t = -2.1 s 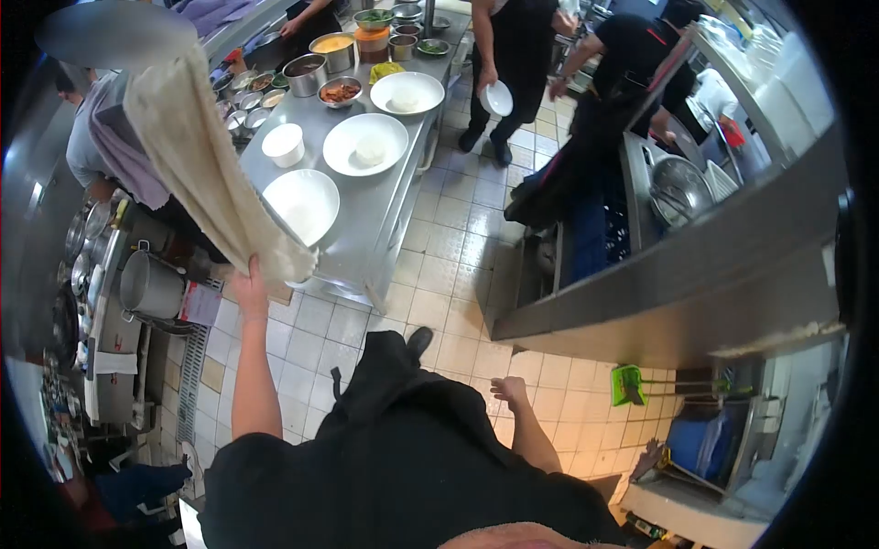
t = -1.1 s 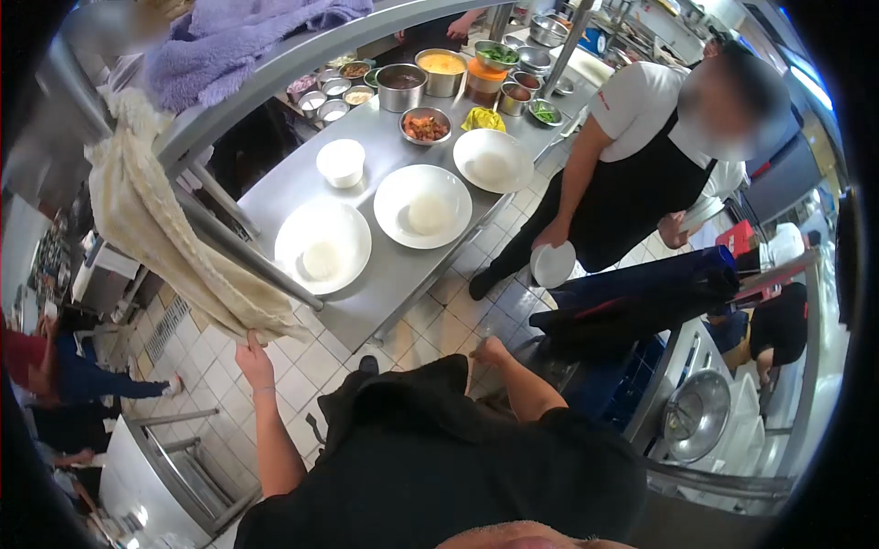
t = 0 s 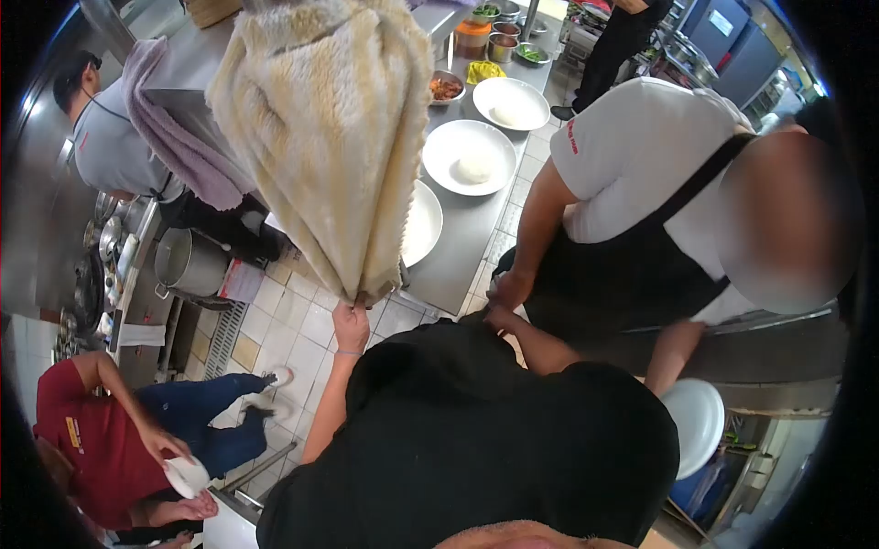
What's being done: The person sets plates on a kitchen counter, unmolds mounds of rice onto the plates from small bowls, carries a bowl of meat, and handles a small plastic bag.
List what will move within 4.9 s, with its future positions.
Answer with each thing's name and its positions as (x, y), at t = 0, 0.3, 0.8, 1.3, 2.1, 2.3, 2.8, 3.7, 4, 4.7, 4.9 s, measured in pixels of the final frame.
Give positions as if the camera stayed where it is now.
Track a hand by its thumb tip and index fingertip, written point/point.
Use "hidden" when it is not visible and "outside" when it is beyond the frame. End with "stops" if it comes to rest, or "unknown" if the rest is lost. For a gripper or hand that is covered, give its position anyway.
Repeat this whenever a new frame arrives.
cream striped towel: (330, 144) (320, 140) (283, 134) (367, 232) stops
steel meat bowl: (444, 88) (444, 88) (444, 88) (444, 88) (444, 88) (444, 88) (444, 88) (431, 92) (425, 97) (477, 248) (422, 329)
left hand: (360, 295)/(363, 296) (364, 297)/(366, 298) (360, 292)/(364, 294) (380, 321)/(376, 323) (500, 286)/(496, 287) (500, 269)/(498, 278) (514, 163)/(503, 177) (537, 289)/(533, 294) (501, 347)/(498, 349) (461, 276)/(467, 281) (413, 355)/(413, 361)
right hand: (480, 326)/(480, 327) (480, 325)/(478, 320) (496, 326)/(498, 321) (551, 317)/(548, 318) (574, 247)/(572, 249) (571, 243)/(571, 245) (555, 174)/(556, 179) (443, 78)/(447, 82) (434, 82)/(433, 90) (502, 216)/(493, 222) (443, 300)/(434, 303)

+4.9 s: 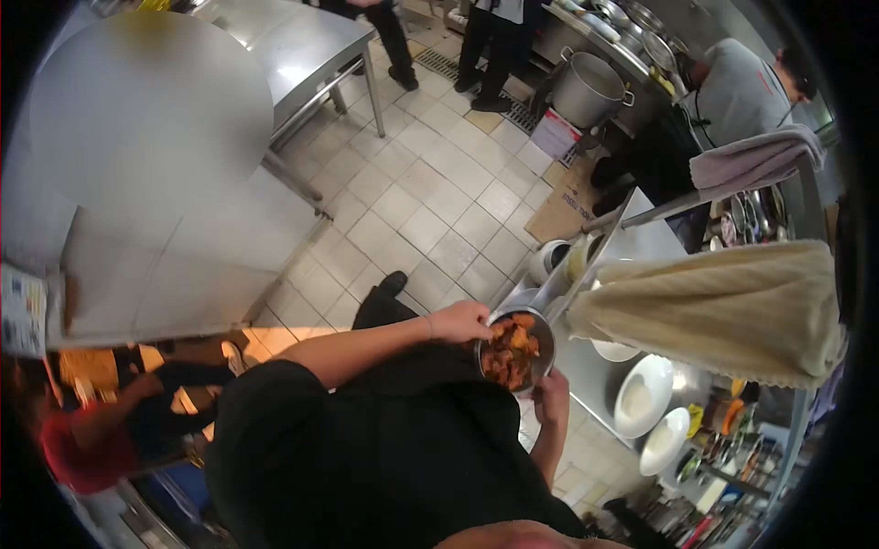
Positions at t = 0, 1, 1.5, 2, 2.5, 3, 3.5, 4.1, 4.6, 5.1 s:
cream striped towel: (714, 309) (714, 309) (714, 309) (714, 309) (714, 309) (714, 309) (714, 309) (714, 309) (714, 309) (699, 342)
steel meat bowl: (514, 350) (489, 204) (486, 186) (488, 187) (495, 192) (501, 197) (506, 201) hidden hidden (357, 78)
white round takeout tub: hidden (693, 303) (687, 320) hidden hidden hidden (683, 322) stops
left hand: (490, 335)/(479, 330) (460, 194)/(460, 190) (462, 170)/(459, 167) (467, 164)/(474, 161) (462, 190)/(464, 186) (464, 191)/(467, 187) (479, 190)/(472, 188) (426, 172)/(417, 168) (419, 160)/(421, 157) (331, 86)/(330, 88)
right hand: (536, 378)/(532, 364) (684, 285)/(696, 298) (676, 300)/(685, 315) (666, 330)/(677, 317) (656, 350)/(673, 331) (653, 345)/(664, 324) (649, 292)/(660, 316) (669, 308)/(675, 318) (678, 293)/(693, 307) (551, 251)/(556, 251)

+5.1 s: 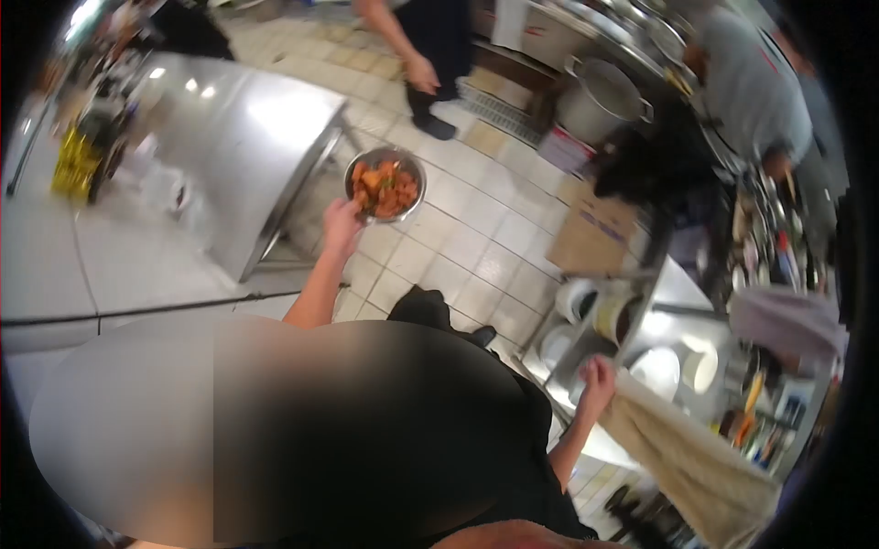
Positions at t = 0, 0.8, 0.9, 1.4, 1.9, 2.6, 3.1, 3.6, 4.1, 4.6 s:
cream striped towel: (687, 464) (673, 476) (687, 493) (653, 512) (663, 489) (656, 472) (651, 461) (653, 449) (653, 461) (664, 439)
steel meat bowl: (385, 185) hidden hidden hidden hidden hidden hidden hidden hidden (211, 144)
white square dish: hidden hidden hidden hidden hidden hidden hidden (629, 481) (634, 519) (582, 490)
left hand: (359, 203)/(358, 205) (502, 300)/(510, 286) (571, 384)/(591, 367) (627, 463)/(636, 454) (670, 458)/(676, 447) (683, 450)/(685, 438) (684, 453)/(684, 441) (657, 450)/(655, 435) (608, 481)/(601, 461) (566, 505)/(566, 493)
right hand: (595, 364)/(598, 357) (632, 446)/(629, 449) (618, 444)/(616, 442) (540, 454)/(536, 449) (602, 491)/(601, 489) (643, 426)/(642, 424) (649, 427)/(648, 424) (621, 493)/(624, 491) (626, 532)/(637, 523) (600, 502)/(610, 484)

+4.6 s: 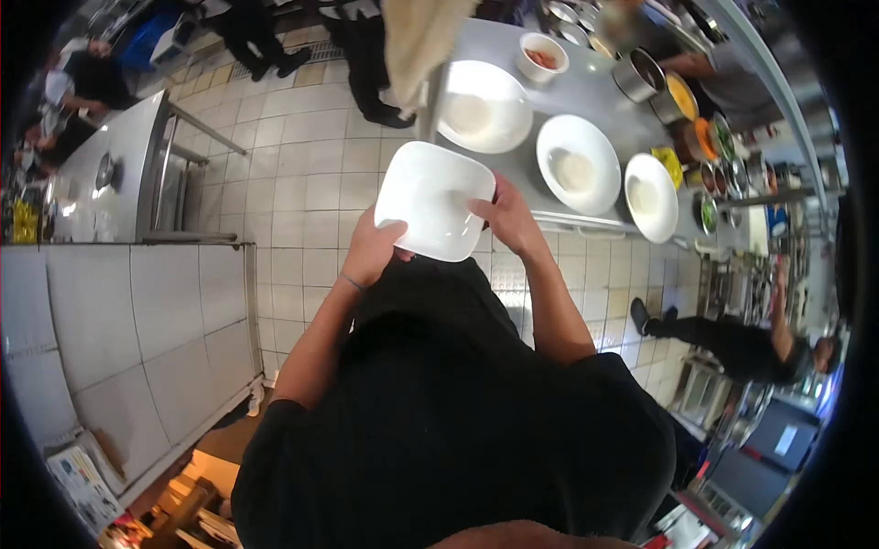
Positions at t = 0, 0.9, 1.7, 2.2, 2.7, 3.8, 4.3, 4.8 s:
cream striped towel: (419, 41) outside (743, 152) stops
steel meat bowl: (106, 172) (106, 172) (106, 172) (96, 179) (101, 176) (523, 345) (649, 297) (745, 170)
white square dish: (434, 200) (227, 75) (136, 148) (119, 150) (119, 150) hidden hidden hidden
left hand: (406, 219)/(407, 210) (215, 113)/(214, 85) (132, 159)/(133, 160) (101, 176)/(108, 176) (111, 177)/(114, 176) (510, 275)/(505, 275) (662, 284)/(661, 276) (752, 175)/(748, 168)
right hand: (473, 200)/(473, 174) (299, 60)/(310, 54) (219, 121)/(226, 119) (236, 181)/(247, 180) (253, 229)/(260, 234) (511, 364)/(512, 357) (654, 323)/(653, 316) (704, 325)/(697, 319)

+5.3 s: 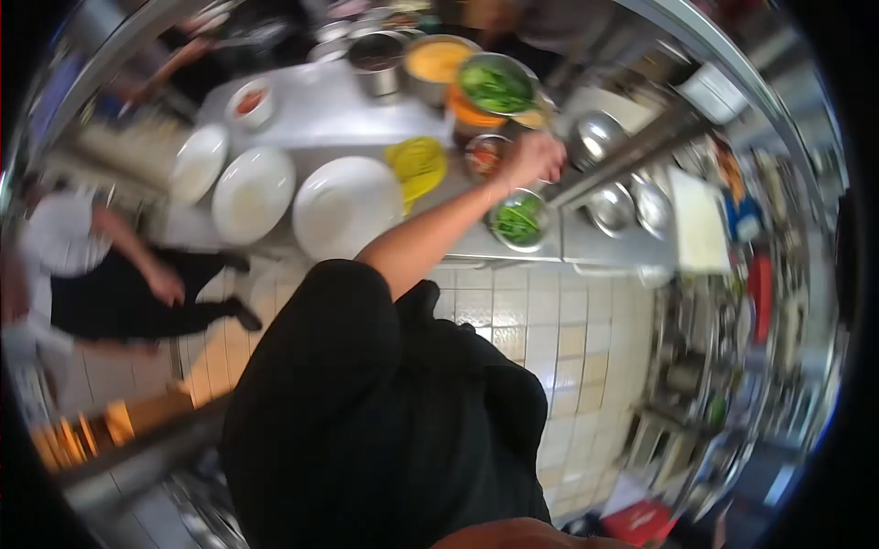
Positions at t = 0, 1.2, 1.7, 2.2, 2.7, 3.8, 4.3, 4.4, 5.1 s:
white round takeout tub: (251, 104) (251, 104) (251, 104) (251, 104) (251, 104) (251, 101) (176, 141) (155, 168) (92, 263)
white round plate with rice: (347, 207) (338, 210) (345, 186) (336, 173) stops
left hand: (558, 156)/(555, 162) (301, 286)/(302, 281) (208, 235)/(208, 234) (208, 198)/(209, 201) (213, 194)/(215, 198) (253, 117)/(249, 118) (182, 167)/(176, 170) (163, 194)/(157, 197) (102, 275)/(100, 279)
right hand: (505, 388)/(503, 381) (383, 235)/(387, 240) (391, 208)/(388, 208) (387, 201)/(390, 199) (393, 196)/(396, 202) (398, 190)/(399, 193) (402, 183)/(401, 189) (403, 182)/(406, 191) (138, 212)/(145, 204)

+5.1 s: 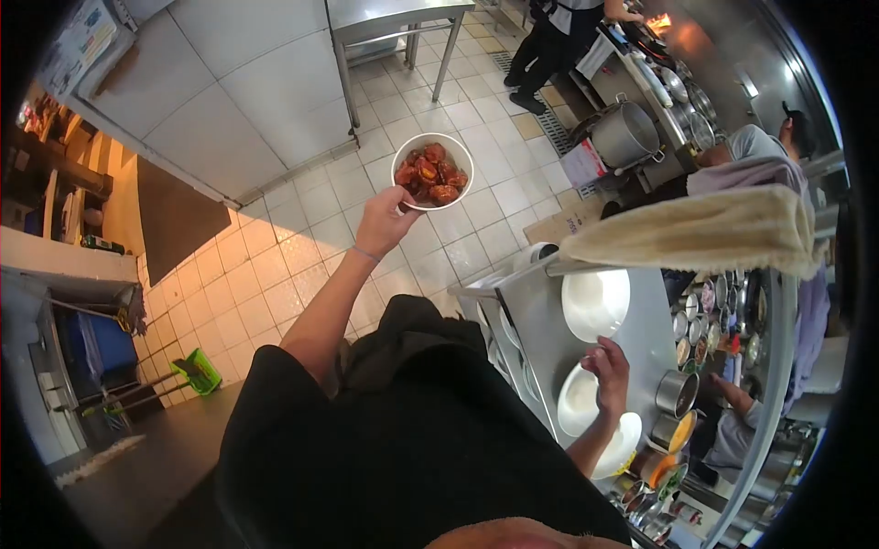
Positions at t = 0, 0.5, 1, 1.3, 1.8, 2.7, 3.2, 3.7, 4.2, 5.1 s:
white round takeout tub: (431, 172) (402, 69) outside outside outside outside outside outside outside hidden
small clear plastic bag: hidden hidden hidden hidden hidden outside outside (347, 35) (331, 53) (162, 264)
left hand: (421, 209)/(411, 205) (394, 92)/(385, 90) outside outside outside outside outside (374, 21)/(371, 23) (322, 36)/(315, 49) (155, 295)/(160, 283)
right hand: (600, 353)/(599, 341) (493, 168)/(491, 167) (496, 95)/(497, 100) (477, 105)/(480, 115) (468, 49)/(470, 58) (443, 34)/(442, 39) (446, 35)/(444, 41) (421, 15)/(419, 18) (332, 53)/(324, 48) (152, 259)/(155, 256)

